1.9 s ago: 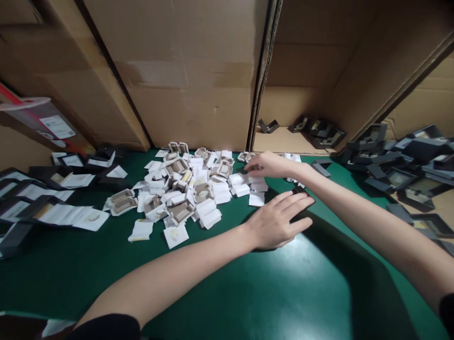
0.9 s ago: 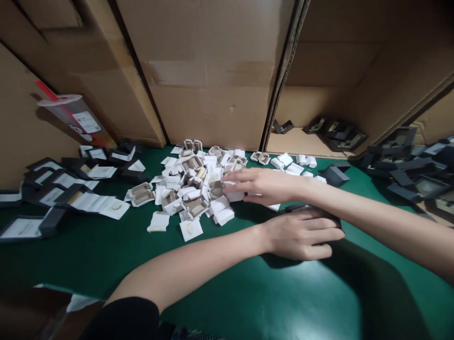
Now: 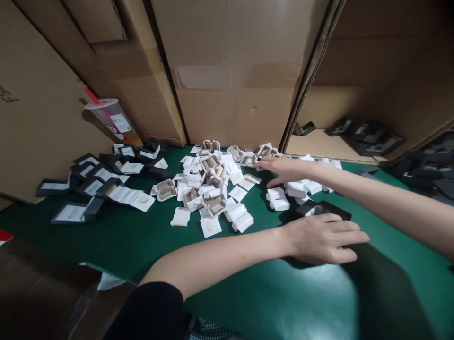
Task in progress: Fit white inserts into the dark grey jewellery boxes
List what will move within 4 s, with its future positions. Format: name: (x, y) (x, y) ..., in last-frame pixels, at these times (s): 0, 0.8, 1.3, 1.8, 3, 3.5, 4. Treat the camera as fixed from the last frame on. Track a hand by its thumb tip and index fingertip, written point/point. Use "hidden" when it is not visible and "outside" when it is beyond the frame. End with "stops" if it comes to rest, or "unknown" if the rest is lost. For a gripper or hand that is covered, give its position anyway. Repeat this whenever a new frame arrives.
dark grey jewellery box: (323, 212) (327, 216) (350, 232) (330, 220) (319, 206) (322, 213) (316, 216)
white padded insert: (250, 161) (262, 169) (291, 156) (331, 176) (312, 197) (312, 200) (309, 203)
left hand: (347, 252)/(344, 253) (330, 219)/(343, 219) (342, 222)/(356, 218) (324, 205)/(321, 193) (305, 191)/(311, 184) (312, 195)/(309, 192) (307, 197)/(309, 194)
right hand: (267, 184)/(254, 169) (267, 167)/(270, 170) (298, 158)/(296, 166) (343, 177)/(343, 179) (324, 193)/(324, 196) (320, 195)/(321, 192) (318, 196)/(316, 193)

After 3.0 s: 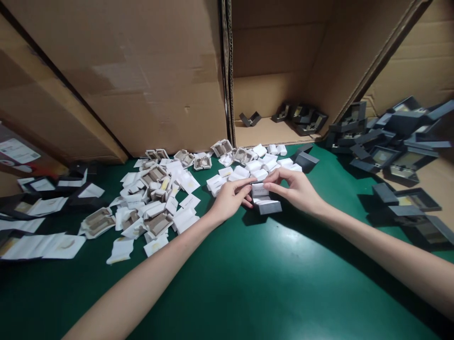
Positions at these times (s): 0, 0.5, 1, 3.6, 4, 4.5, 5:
dark grey jewellery box: (266, 199) (267, 206) (264, 210) hidden hidden hidden hidden
dark grey jewellery box: hidden hidden hidden (352, 162) (349, 164) (291, 180) (279, 189)
left hand: (252, 187)/(258, 178) (257, 190)/(256, 187) (255, 192)/(257, 189) (223, 195)/(234, 183) (227, 186)/(237, 176) (218, 175)/(234, 168) (211, 184)/(228, 180)
right hand: (265, 186)/(268, 188) (261, 190)/(264, 185) (261, 191)/(260, 188) (340, 176)/(353, 174) (337, 154)/(350, 159) (317, 171)/(312, 164) (284, 197)/(278, 192)

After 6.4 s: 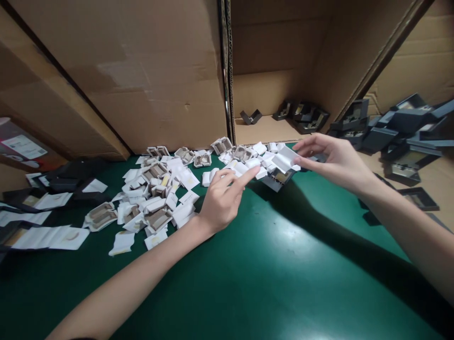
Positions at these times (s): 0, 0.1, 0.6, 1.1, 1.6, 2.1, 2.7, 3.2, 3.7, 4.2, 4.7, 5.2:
dark grey jewellery box: (277, 178) (277, 178) (277, 178) (278, 199) (280, 202) (274, 205) (272, 203) (269, 203) (270, 202) (273, 202) (273, 202) (277, 205)
white padded insert: (286, 159) (289, 157) (284, 169) (270, 193) (271, 195) (269, 199) (270, 197) (266, 197) (266, 195) (270, 195) (269, 194) (273, 196)
left hand: (241, 187)/(259, 171) (238, 189)/(257, 172) (239, 194)/(248, 194) (259, 210)/(268, 198) (264, 216)/(278, 205) (262, 215)/(270, 211) (258, 213)/(268, 210) (256, 215)/(266, 213) (257, 213)/(266, 212) (258, 214)/(269, 212) (259, 215)/(268, 213) (260, 217)/(271, 216)
right hand: (293, 160)/(294, 152) (295, 157)/(298, 149) (287, 165)/(289, 167) (269, 189)/(271, 189) (269, 189)/(276, 191) (272, 191)/(274, 195) (274, 187)/(277, 191) (272, 189)/(273, 195) (272, 189)/(268, 192) (270, 198)/(271, 197) (271, 196)/(271, 200) (275, 196)/(277, 199)

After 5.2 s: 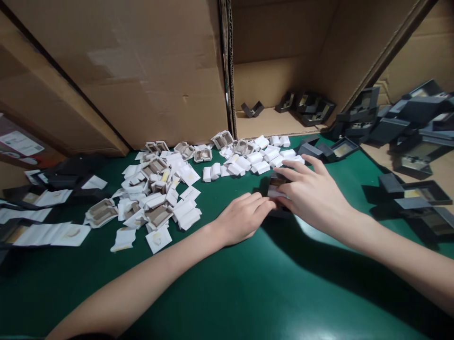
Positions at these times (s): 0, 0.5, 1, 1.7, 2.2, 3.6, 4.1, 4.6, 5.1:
dark grey jewellery box: (280, 200) (286, 205) (286, 203) (270, 193) (255, 187) (258, 181) stops
white padded insert: (275, 191) (283, 198) (285, 198) (268, 189) (265, 173) hidden hidden hidden hidden
left hand: (262, 213)/(273, 212) (272, 219)/(282, 213) (268, 214)/(281, 208) (266, 210)/(268, 203) (257, 202)/(258, 196) (259, 200)/(255, 185) (260, 197)/(257, 178) (255, 198)/(254, 182) (255, 199)/(256, 182)
right hand: (277, 191)/(279, 194) (286, 196)/(289, 200) (284, 197)/(289, 198) (275, 177)/(273, 181) (275, 180)/(264, 175) (274, 192)/(264, 182) (267, 196)/(260, 182) (273, 191)/(263, 182) (266, 195)/(256, 186)

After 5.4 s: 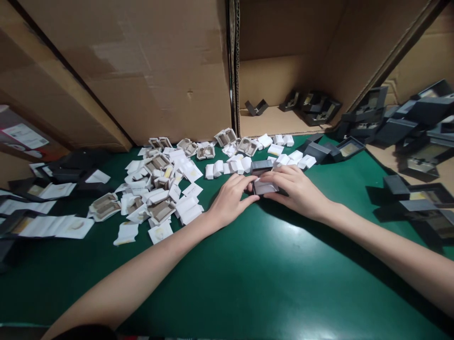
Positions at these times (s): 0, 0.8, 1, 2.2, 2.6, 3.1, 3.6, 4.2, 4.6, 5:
left hand: (259, 197)/(260, 182) (256, 195)/(264, 180) (262, 196)/(263, 179) (255, 193)/(257, 194) (262, 194)/(255, 196) (257, 196)/(270, 189) (265, 196)/(265, 193) (261, 197)/(263, 195) (254, 196)/(264, 192) (258, 201)/(266, 186)
right hand: (266, 193)/(259, 183) (274, 185)/(268, 184) (273, 186)/(267, 187) (271, 190)/(272, 193) (271, 191)/(269, 194) (272, 180)/(270, 176) (271, 181)/(267, 181) (271, 178)/(268, 181) (272, 180)/(274, 180) (273, 184)/(271, 183)

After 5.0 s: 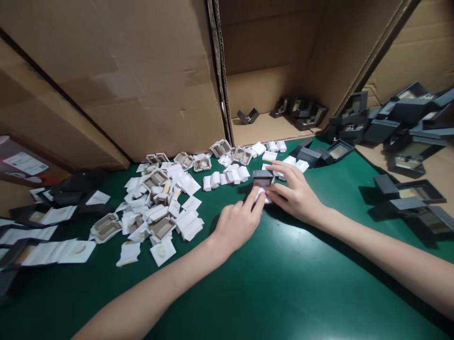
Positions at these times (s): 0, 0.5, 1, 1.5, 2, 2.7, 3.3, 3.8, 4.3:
left hand: (257, 210)/(263, 194) (259, 210)/(265, 194) (261, 213)/(266, 197) (260, 213)/(267, 196) (260, 211)/(261, 203) (254, 210)/(263, 199) (214, 181)/(221, 174) (224, 188)/(225, 173) (230, 191)/(225, 190)
right hand: (269, 192)/(267, 192) (280, 189)/(264, 190) (280, 190)/(261, 185) (277, 192)/(260, 181) (276, 194)/(257, 186) (280, 192)/(268, 192) (274, 196)/(264, 196) stops

